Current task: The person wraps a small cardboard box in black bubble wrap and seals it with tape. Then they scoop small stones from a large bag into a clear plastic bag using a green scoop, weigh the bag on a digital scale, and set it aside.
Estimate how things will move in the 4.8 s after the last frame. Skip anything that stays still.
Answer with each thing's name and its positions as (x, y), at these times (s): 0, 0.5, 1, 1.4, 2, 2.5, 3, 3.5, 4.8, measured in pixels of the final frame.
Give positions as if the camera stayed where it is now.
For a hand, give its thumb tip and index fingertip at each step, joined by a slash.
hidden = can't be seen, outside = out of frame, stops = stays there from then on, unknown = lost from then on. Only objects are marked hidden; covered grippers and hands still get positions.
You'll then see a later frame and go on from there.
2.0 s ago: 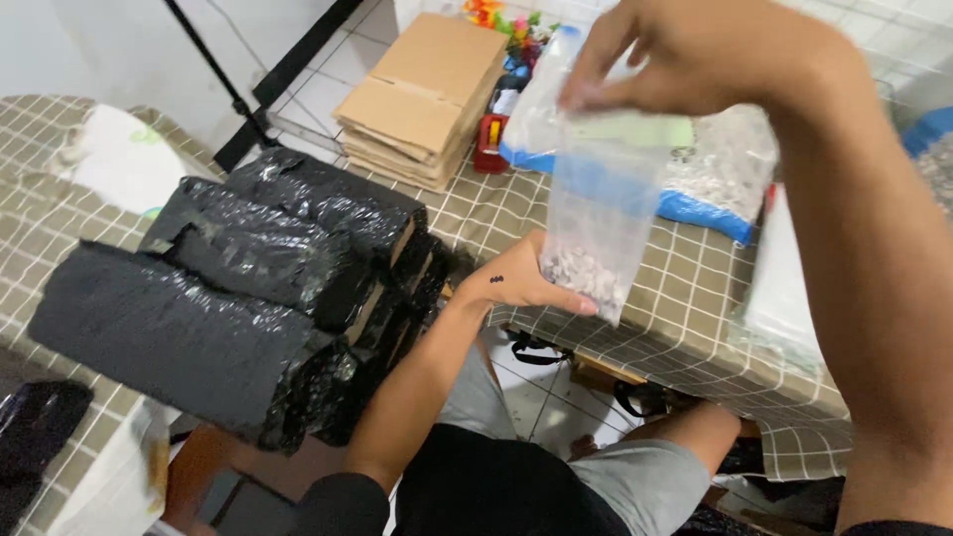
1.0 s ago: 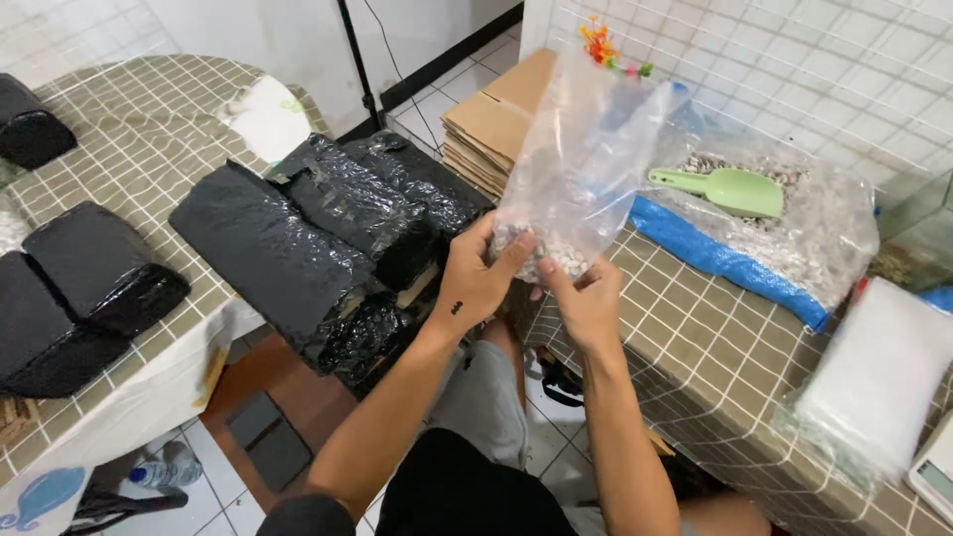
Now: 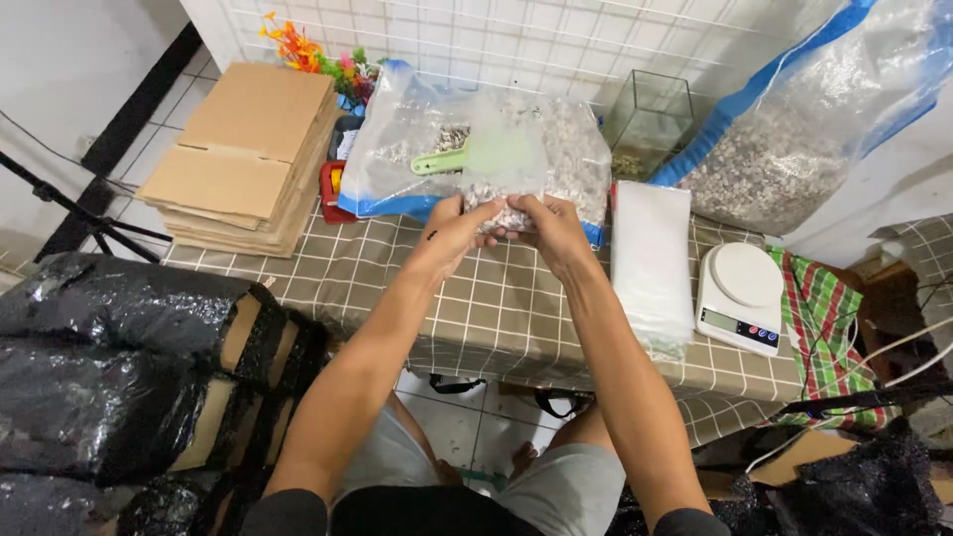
small clear plastic bag of stones: (503, 167) (496, 151) (495, 126) (498, 131) (494, 143) (540, 132) (660, 168) (818, 215) outside
left hand: (502, 199)/(491, 204) (484, 138)/(482, 161) (484, 93)/(479, 119) (487, 104)/(474, 121) (481, 107)/(464, 130) (498, 142)/(517, 134) (520, 163)/(541, 141) (520, 247)/(523, 243) (728, 337)/(739, 312)
right hand: (509, 196)/(512, 206) (512, 144)/(512, 170) (510, 95)/(516, 131) (509, 107)/(512, 121) (523, 124)/(516, 141) (547, 111)/(534, 114) (689, 127)/(676, 125) (861, 185)/(837, 189) outside

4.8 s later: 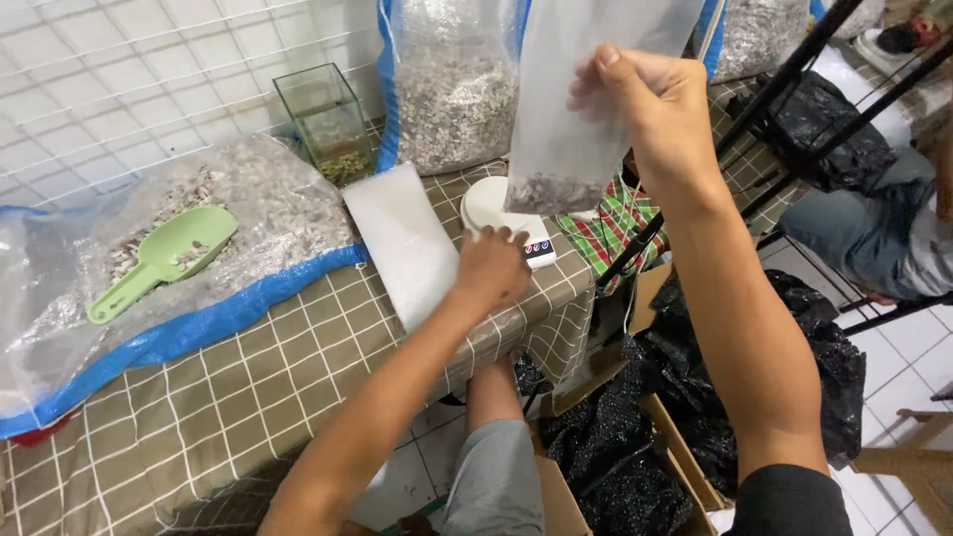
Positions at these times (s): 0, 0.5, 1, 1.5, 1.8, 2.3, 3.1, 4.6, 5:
small clear plastic bag of stones: (573, 104) (525, 116) (509, 121) (503, 128) (506, 142) (511, 149) (456, 167) (173, 284) (166, 286)
left hand: (519, 268)/(517, 239) (244, 326)/(243, 320) (252, 336)/(251, 334) (250, 339)/(249, 334) (251, 336)/(250, 334) (252, 337)/(253, 333) (292, 333)/(263, 309) (150, 303)/(172, 308) (142, 298)/(154, 306)
right hand: (604, 57)/(582, 74) (554, 56)/(540, 81) (540, 57)/(526, 79) (528, 84)/(519, 107) (529, 108)/(517, 121) (534, 120)/(525, 110) (474, 129)/(467, 166) (195, 301)/(216, 303) (175, 273)/(198, 286)

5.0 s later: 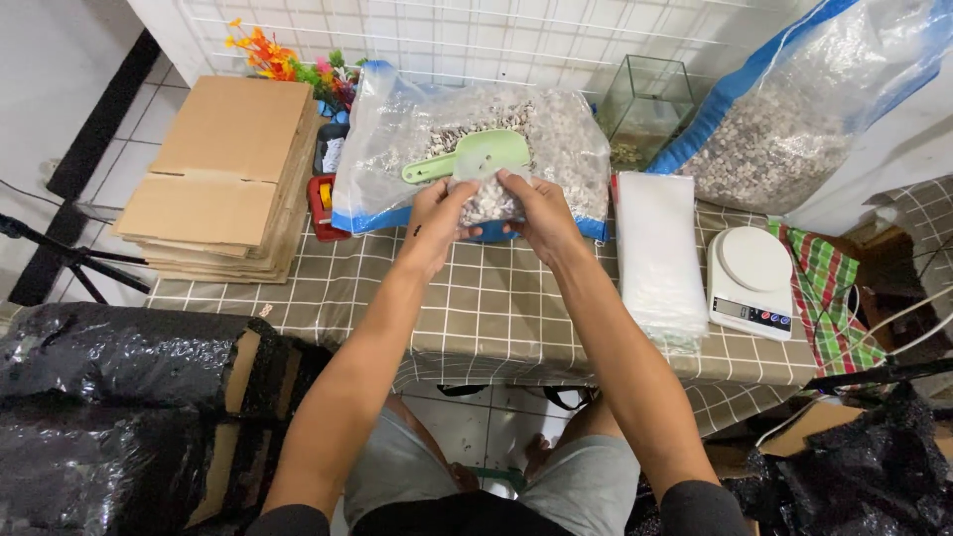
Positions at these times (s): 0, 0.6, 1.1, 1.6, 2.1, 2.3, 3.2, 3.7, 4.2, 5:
small clear plastic bag of stones: (488, 179) (479, 150) (482, 154) (508, 145) (557, 227) (590, 245) (873, 520) outside (893, 326) (819, 224)
left hand: (478, 180)/(473, 189) (464, 137)/(460, 165) (471, 153)/(468, 178) (476, 186)/(489, 190) (536, 194)/(555, 212) (567, 211)/(575, 217) (880, 464)/(868, 477) (651, 296)/(662, 289) (518, 277)/(521, 269) (529, 278)/(528, 276)
right hand: (500, 173)/(500, 190) (509, 127)/(507, 150) (517, 139)/(509, 163) (523, 153)/(511, 155) (617, 162)/(604, 156) (671, 226)/(704, 152) outside outside unknown

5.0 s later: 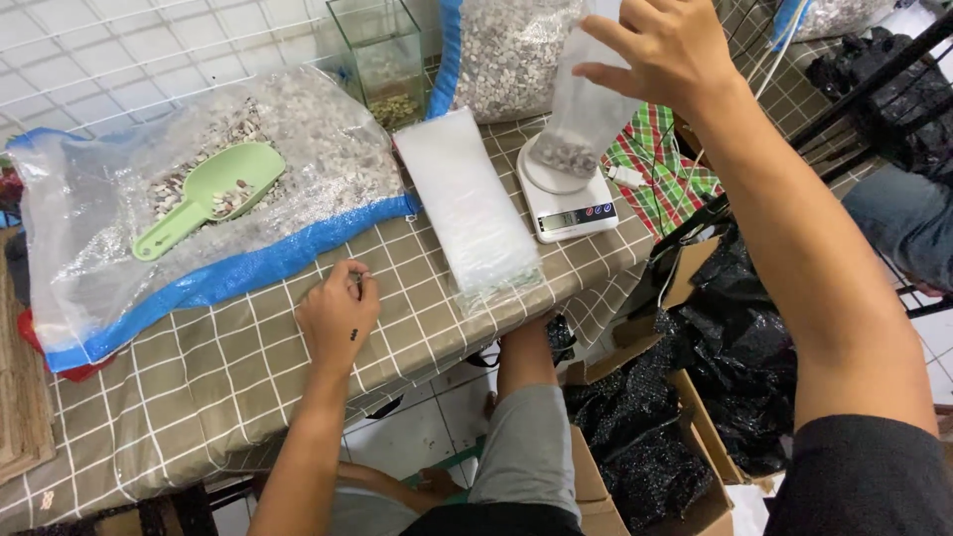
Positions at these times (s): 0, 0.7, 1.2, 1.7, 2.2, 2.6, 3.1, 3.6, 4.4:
small clear plastic bag of stones: (588, 101) (588, 98) (600, 118) (583, 120) (570, 122) (573, 124) (574, 122) (585, 121) (575, 99)
right hand: (574, 55)/(590, 21) (618, 18)/(614, 17) (603, 33)/(602, 33) (591, 68)/(590, 77) (572, 62)/(571, 60) (570, 90)/(595, 33) (597, 83)/(629, 15) (631, 123)/(653, 73) (620, 78)/(607, 77)

